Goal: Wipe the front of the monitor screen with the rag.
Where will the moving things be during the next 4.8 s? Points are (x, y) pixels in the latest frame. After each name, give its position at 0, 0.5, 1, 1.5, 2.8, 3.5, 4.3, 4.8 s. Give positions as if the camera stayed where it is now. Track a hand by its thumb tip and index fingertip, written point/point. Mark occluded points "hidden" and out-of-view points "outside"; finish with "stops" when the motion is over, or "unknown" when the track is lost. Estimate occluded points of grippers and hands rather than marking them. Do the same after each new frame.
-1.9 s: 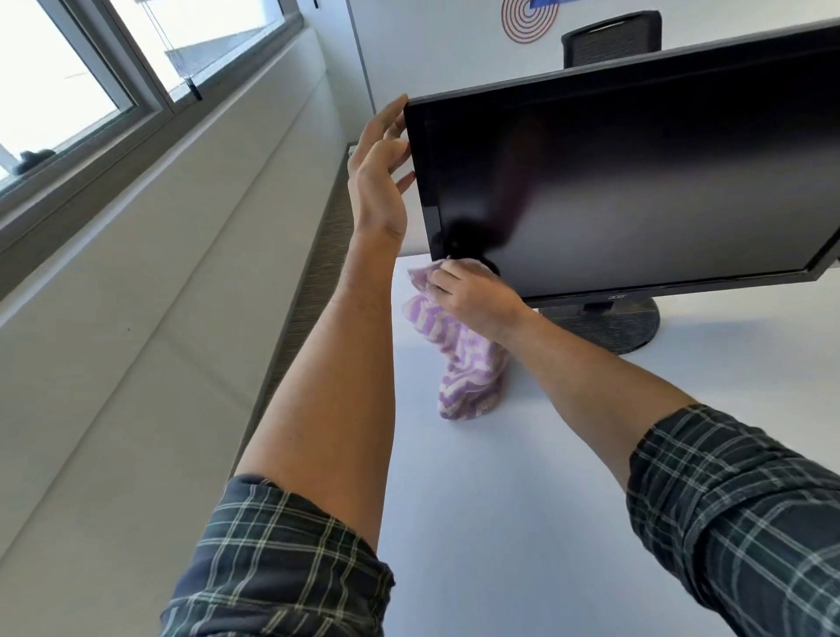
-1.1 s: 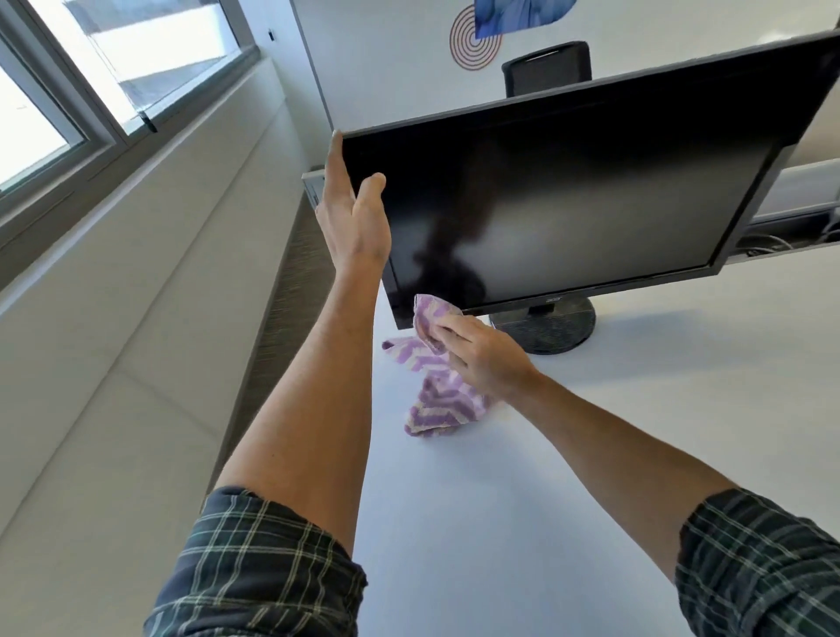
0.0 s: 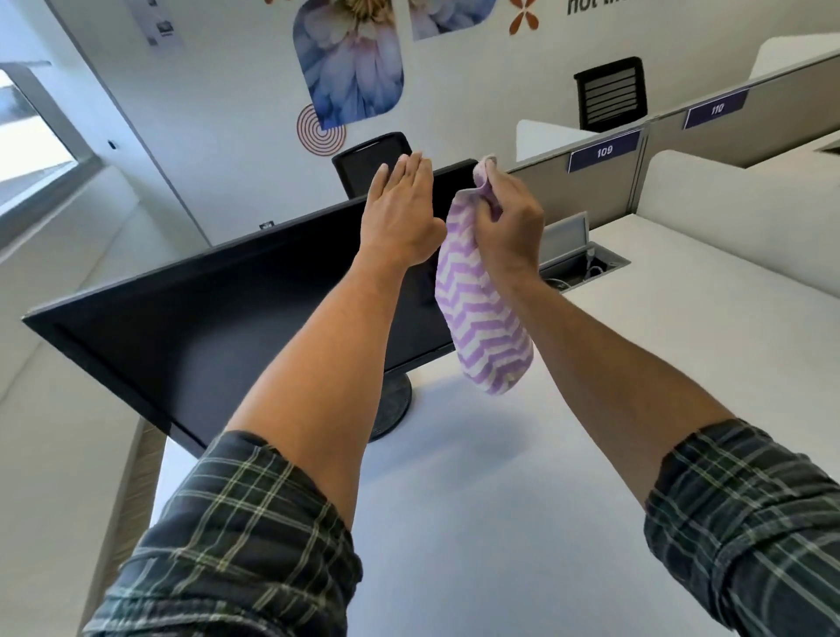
purple and white zigzag rag: (475, 292) (480, 325) (487, 352) (498, 388) (446, 346) (395, 374) (246, 409) (232, 460)
left hand: (425, 219)/(420, 166) (430, 220)/(432, 192) (424, 230)/(434, 194) (428, 228)/(437, 183) (316, 262)/(316, 217) (170, 294)/(181, 261) (58, 344)/(49, 287) (44, 352)/(58, 306)
right hand: (485, 195)/(490, 163) (484, 250)/(483, 234) (494, 288)/(497, 269) (502, 336)/(504, 334) (450, 284)/(451, 262) (390, 318)/(390, 296) (238, 349)/(228, 322) (178, 405)/(142, 389)

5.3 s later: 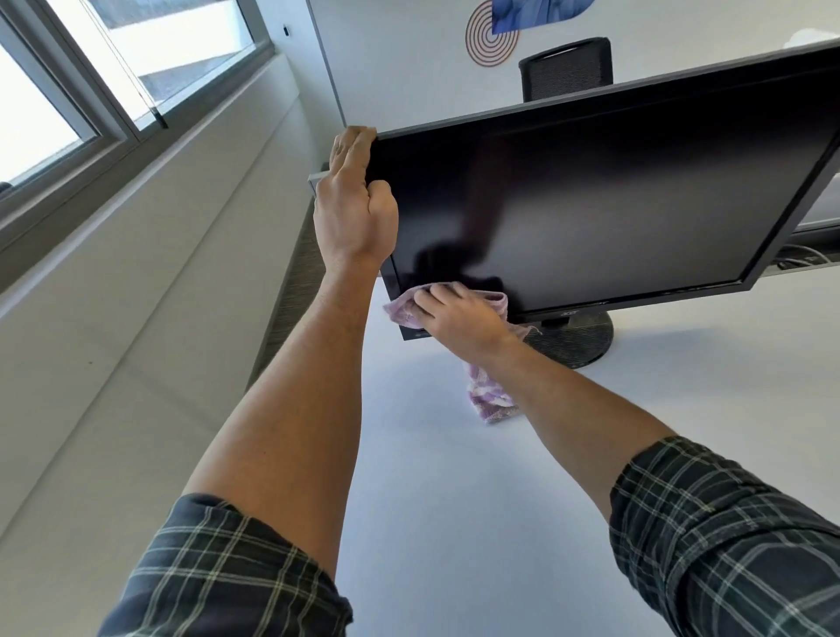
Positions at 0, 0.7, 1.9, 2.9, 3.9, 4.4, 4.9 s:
purple and white zigzag rag: (483, 368) (506, 359) (719, 317) (713, 346) (686, 348) (688, 356) (684, 345)
left hand: (374, 190)/(380, 137) (463, 178)/(469, 111) (603, 139)/(609, 86) (700, 145)/(731, 62) (710, 147)/(737, 67) stops
right hand: (437, 313)/(417, 302) (486, 283)/(464, 262) (752, 240)/(741, 216) (740, 279)/(736, 265) (699, 291)/(699, 286) (723, 298)/(730, 286) (717, 299)/(714, 293)

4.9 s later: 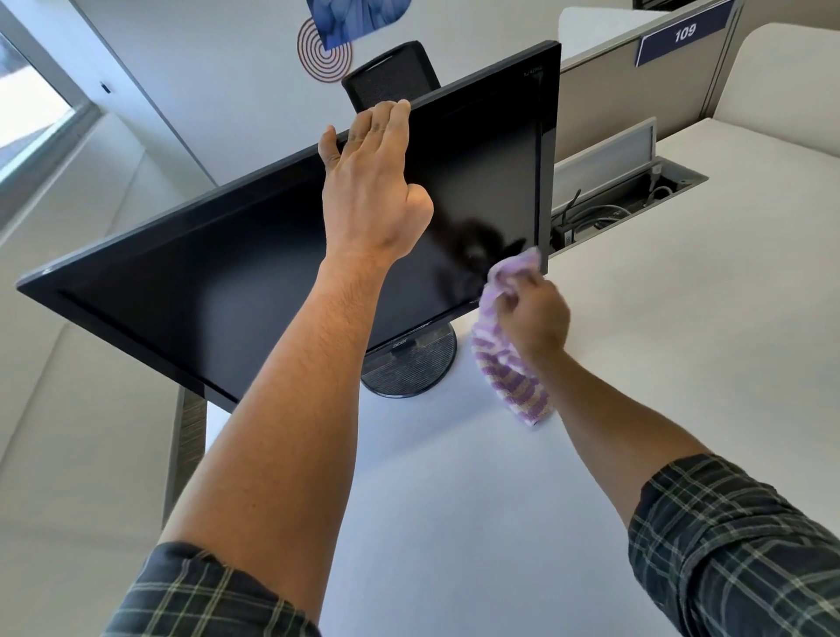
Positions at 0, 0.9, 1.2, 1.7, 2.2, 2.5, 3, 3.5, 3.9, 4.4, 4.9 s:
purple and white zigzag rag: (503, 344) (476, 358) (502, 362) (425, 410) (442, 387) (375, 411) (378, 414) (347, 419) (353, 429) (351, 452) (357, 464)
left hand: (396, 193)/(397, 111) (274, 215)/(245, 148) (263, 228)/(266, 190) (236, 240)/(225, 172) (141, 283)/(139, 240) (141, 291)/(141, 241) (75, 312)/(61, 257) (44, 306)/(58, 253) (50, 314)/(60, 260) (59, 312)/(62, 261) (60, 309)/(63, 259)
right hand: (513, 296)/(514, 288) (480, 308)/(474, 299) (428, 336)/(433, 331) (376, 357)/(363, 345) (362, 373)/(350, 366) (297, 408)/(285, 413) (306, 418)/(290, 404) (241, 427)/(231, 427) (257, 434)/(245, 436) (273, 428)/(256, 427) (305, 436)/(288, 439)

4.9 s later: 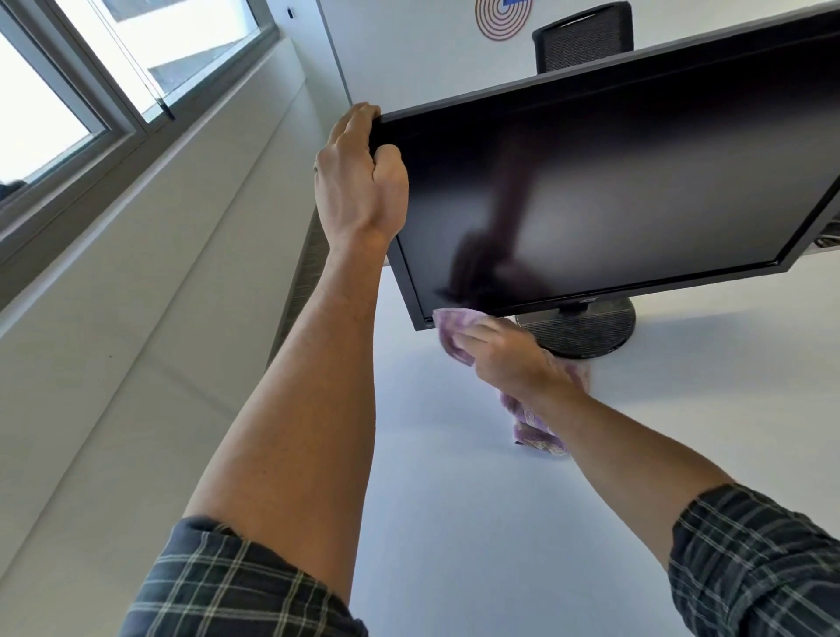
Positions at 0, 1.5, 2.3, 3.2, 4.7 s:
purple and white zigzag rag: (525, 401) (517, 366) (483, 378) (554, 368) (727, 334)
left hand: (381, 155)/(383, 113) (354, 177)/(357, 127) (375, 181)/(358, 116) (415, 167)/(370, 93) (800, 75)/outside
right hand: (477, 358)/(462, 356) (460, 270)/(432, 265) (462, 337)/(450, 334) (581, 322)/(571, 305) (810, 262)/(816, 259)

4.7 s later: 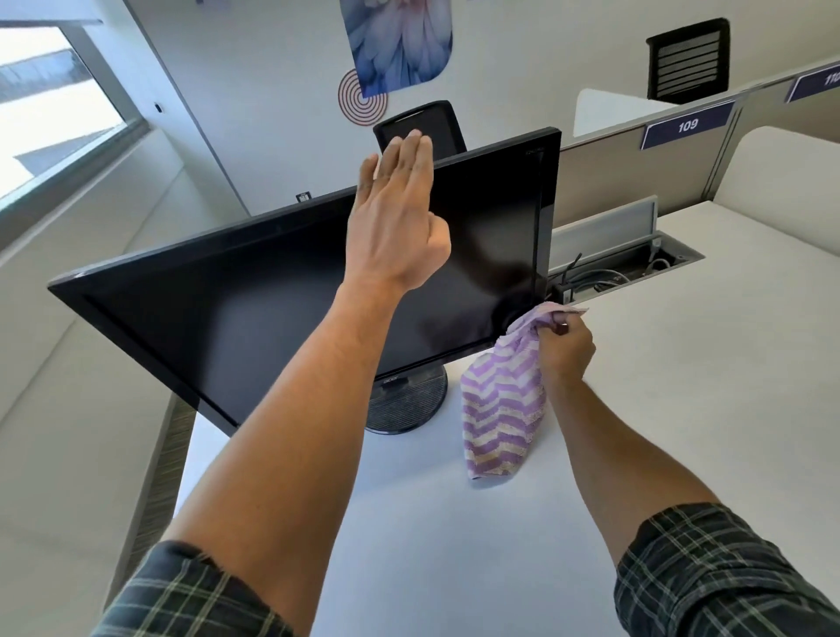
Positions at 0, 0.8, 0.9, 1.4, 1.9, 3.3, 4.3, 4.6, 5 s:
purple and white zigzag rag: (505, 391) (471, 436) (475, 421) (474, 411) (423, 411) (469, 418) (524, 465) (534, 474) (577, 358)
left hand: (420, 220)/(420, 155) (419, 371)/(432, 340) (422, 422)/(426, 394) (409, 439)/(389, 392) (361, 452)/(334, 415) (390, 458)/(396, 436) (432, 447)/(439, 430) (483, 378)/(493, 363) (552, 234)/(557, 207)
right hand: (545, 324)/(551, 320) (450, 392)/(445, 393) (438, 411)/(437, 411) (414, 428)/(413, 398) (374, 441)/(349, 411) (429, 445)/(418, 442) (459, 422)/(462, 405) (497, 380)/(507, 369) (584, 281)/(601, 285)

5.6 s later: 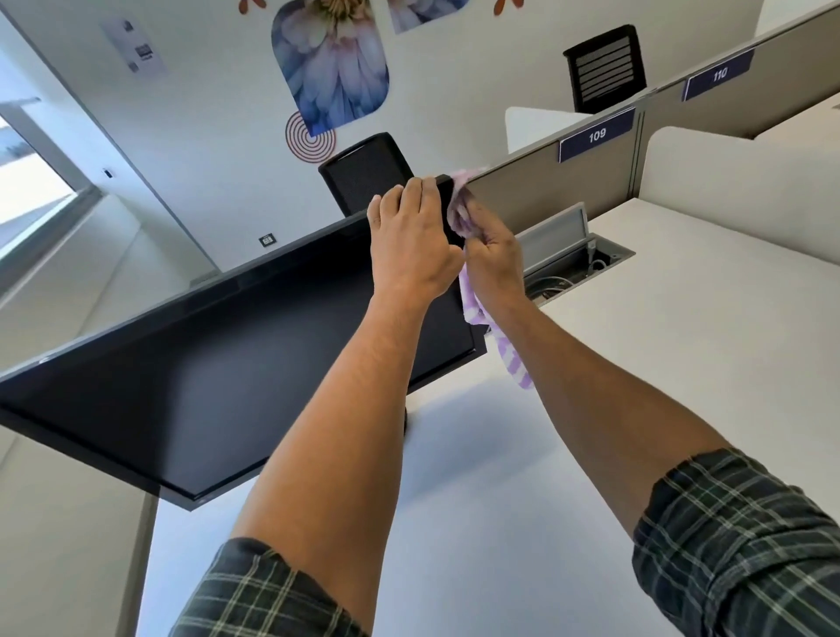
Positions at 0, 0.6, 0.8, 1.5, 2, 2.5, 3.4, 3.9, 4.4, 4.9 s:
purple and white zigzag rag: (480, 296) (513, 399) (513, 418) (380, 534) (202, 553) (29, 475) (225, 546) (262, 567) (358, 572) (562, 578)
left hand: (437, 243)/(425, 181) (433, 252)/(431, 183) (422, 256)/(423, 180) (373, 491)/(349, 468) (114, 560)/(124, 529) outside (176, 526)/(182, 512) (222, 528)/(230, 537) (312, 537)/(325, 528) (495, 546)/(503, 531)
right hand: (473, 240)/(461, 201) (500, 366)/(483, 364) (504, 385)/(494, 379) (353, 434)/(325, 449) (119, 454)/(107, 456) (57, 403)/(6, 382) (72, 410)/(11, 387) (80, 405)/(15, 378) (317, 566)/(312, 492) (535, 552)/(515, 548)

